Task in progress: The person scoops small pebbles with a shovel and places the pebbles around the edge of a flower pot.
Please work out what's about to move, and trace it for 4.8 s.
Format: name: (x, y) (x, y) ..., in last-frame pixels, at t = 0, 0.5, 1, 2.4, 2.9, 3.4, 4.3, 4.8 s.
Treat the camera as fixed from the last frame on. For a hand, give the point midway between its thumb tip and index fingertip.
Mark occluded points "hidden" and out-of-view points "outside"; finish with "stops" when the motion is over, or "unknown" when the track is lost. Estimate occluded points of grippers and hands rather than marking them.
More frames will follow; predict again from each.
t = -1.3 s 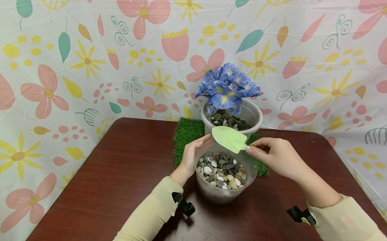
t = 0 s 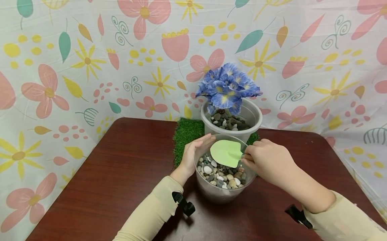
green trowel with wooden handle: (232, 154) (230, 156) (231, 158) (231, 158) (229, 160) (229, 159) (223, 162) (221, 168)
right hand: (252, 161) (251, 162) (247, 155) (252, 166) (250, 167) (250, 167) (241, 166) (241, 173)

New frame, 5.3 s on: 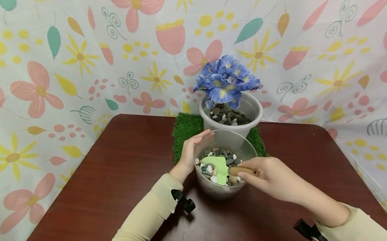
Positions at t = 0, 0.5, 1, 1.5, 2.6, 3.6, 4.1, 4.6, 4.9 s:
scoop of small pebbles: (209, 170) (209, 168) (209, 171) (208, 166) (207, 161) (207, 162) (207, 163) (208, 159) (207, 158)
right hand: (242, 174) (245, 168) (245, 173) (252, 169) (253, 170) (255, 171) (251, 171) (255, 171) (254, 170)

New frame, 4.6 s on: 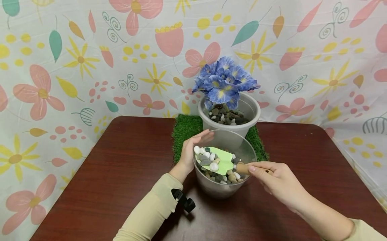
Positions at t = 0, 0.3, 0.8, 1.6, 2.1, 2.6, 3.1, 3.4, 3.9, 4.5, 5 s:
green trowel with wooden handle: (226, 163) (226, 162) (226, 162) (229, 162) (229, 161) (230, 158) (232, 155) (234, 152) (238, 143) (243, 133) (246, 128)
scoop of small pebbles: (207, 158) (207, 157) (207, 156) (210, 155) (210, 154) (211, 152) (214, 147) (215, 143) (219, 134) (226, 125) (229, 120)
right hand: (254, 169) (253, 168) (251, 168) (256, 168) (257, 167) (257, 166) (259, 163) (261, 161) (264, 153) (268, 144) (271, 139)

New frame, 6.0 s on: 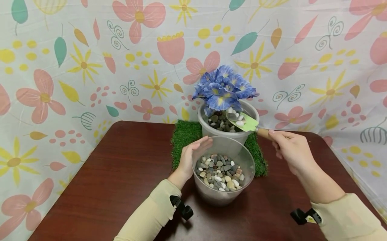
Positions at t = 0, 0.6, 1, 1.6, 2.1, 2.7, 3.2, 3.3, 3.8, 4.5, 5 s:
green trowel with wooden handle: (251, 125) (249, 122) (248, 122) (247, 121) (247, 123) (246, 124) (248, 123) (248, 123) (246, 125) (244, 134) (240, 142)
right hand: (274, 134) (272, 128) (273, 124) (273, 125) (272, 130) (271, 133) (271, 134) (270, 134) (270, 135) (273, 142) (274, 145)

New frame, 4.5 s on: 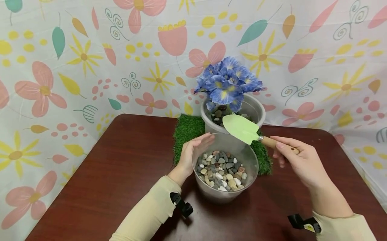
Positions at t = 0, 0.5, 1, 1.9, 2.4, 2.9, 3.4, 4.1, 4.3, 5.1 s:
green trowel with wooden handle: (249, 133) (244, 141) (244, 143) (244, 158) (243, 159) (242, 164) (239, 165) (236, 171) stops
right hand: (279, 142) (281, 145) (279, 144) (268, 153) (259, 159) (258, 165) (255, 167) (259, 163) (257, 165) (257, 172)

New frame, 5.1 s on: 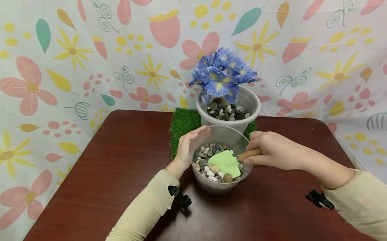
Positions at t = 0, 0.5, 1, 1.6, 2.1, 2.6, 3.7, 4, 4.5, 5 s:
scoop of small pebbles: hidden hidden (214, 173) (215, 173) (213, 172) (211, 170) (210, 167) stops

